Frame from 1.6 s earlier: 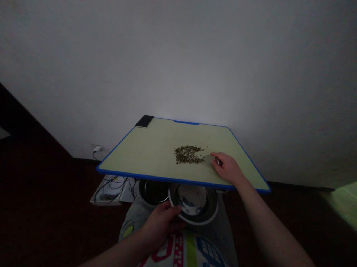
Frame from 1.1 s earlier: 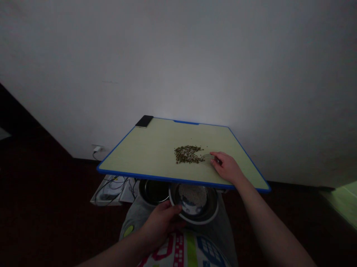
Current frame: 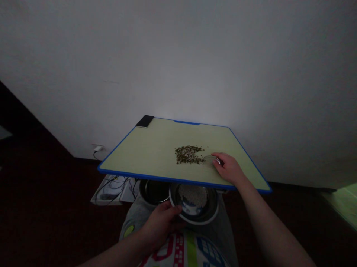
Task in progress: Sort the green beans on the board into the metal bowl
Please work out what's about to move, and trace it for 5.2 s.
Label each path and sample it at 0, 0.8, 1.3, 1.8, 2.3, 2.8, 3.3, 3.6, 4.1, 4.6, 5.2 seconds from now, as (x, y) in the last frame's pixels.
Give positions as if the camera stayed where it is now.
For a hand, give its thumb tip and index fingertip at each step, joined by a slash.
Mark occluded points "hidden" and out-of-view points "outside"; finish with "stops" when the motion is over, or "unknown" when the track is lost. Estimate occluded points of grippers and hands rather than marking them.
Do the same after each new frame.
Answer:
clear plastic scraper: (210, 160) (208, 159) (208, 159) (208, 162) (207, 162) (208, 161) (205, 161) (204, 161) (202, 164) (215, 172) (196, 172)
right hand: (214, 161)/(211, 156) (212, 160)/(208, 155) (212, 160)/(209, 155) (213, 163)/(209, 157) (212, 162)/(208, 157) (212, 162)/(208, 157) (208, 163)/(205, 157) (206, 163)/(203, 157) (207, 166)/(202, 161) (220, 173)/(220, 169) (201, 171)/(198, 166)

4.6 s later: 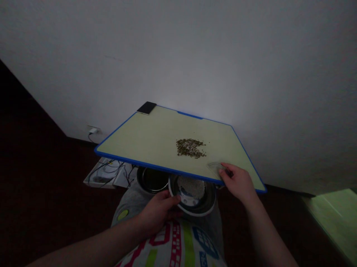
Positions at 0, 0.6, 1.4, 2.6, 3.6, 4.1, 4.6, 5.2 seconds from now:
metal bowl with white grains: (192, 194) (192, 194) (192, 194) hidden (203, 190) stops
metal bowl with green beans: (153, 179) (153, 179) (153, 179) (153, 179) (153, 179) (155, 181) (158, 182) (161, 186)
clear plastic scraper: (216, 168) (196, 165) (208, 174) (217, 152) (200, 143) (203, 148) (211, 150) (213, 152)
right hand: (221, 169)/(220, 165) (202, 165)/(199, 159) (213, 177)/(209, 172) (222, 152)/(219, 149) (204, 141)/(198, 138) (210, 145)/(203, 142) (217, 149)/(212, 145) (218, 151)/(214, 147)

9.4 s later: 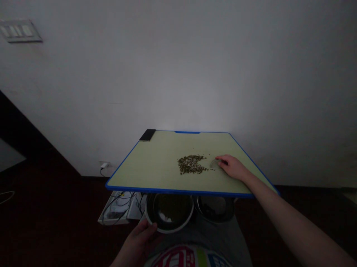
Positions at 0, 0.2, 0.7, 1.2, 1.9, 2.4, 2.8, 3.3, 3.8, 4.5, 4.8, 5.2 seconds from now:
clear plastic scraper: (215, 164) (215, 164) (216, 166) (216, 168) (213, 167) (211, 166) (212, 167) (212, 169) (210, 172) (210, 176) (207, 176) (202, 177)
right hand: (219, 162)/(215, 159) (219, 163)/(214, 159) (220, 164)/(216, 161) (221, 167)/(218, 163) (218, 165)/(215, 162) (216, 164)/(213, 161) (217, 165)/(214, 162) (217, 168)/(215, 164) (214, 170)/(212, 167) (214, 175)/(215, 175) (210, 175)/(213, 175) (205, 175)/(208, 175)

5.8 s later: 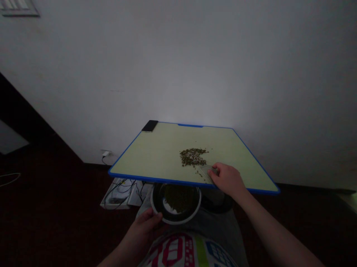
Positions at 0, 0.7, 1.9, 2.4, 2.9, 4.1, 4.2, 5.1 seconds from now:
clear plastic scraper: (206, 172) (204, 176) (209, 171) (205, 170) (190, 170) (200, 166) (208, 167) (203, 168)
right hand: (210, 170)/(213, 171) (208, 175)/(211, 177) (213, 170)/(211, 166) (208, 168)/(207, 164) (192, 167)/(191, 162) (205, 167)/(203, 163) (210, 166)/(208, 163) (207, 169)/(206, 166)

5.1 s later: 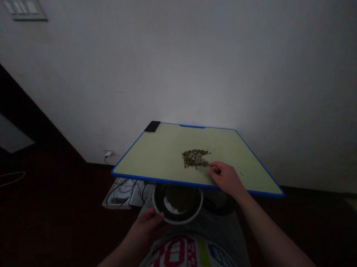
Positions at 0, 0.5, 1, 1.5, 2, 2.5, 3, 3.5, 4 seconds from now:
clear plastic scraper: (205, 169) (205, 169) (206, 167) (206, 167) (204, 165) (202, 164) (201, 164) (192, 170) (184, 178)
right hand: (209, 169)/(208, 167) (209, 168)/(208, 165) (210, 166)/(209, 164) (208, 164)/(206, 161) (207, 165)/(205, 161) (206, 164)/(203, 160) (205, 164)/(202, 160) (196, 169)/(192, 164) (189, 176)/(185, 171)

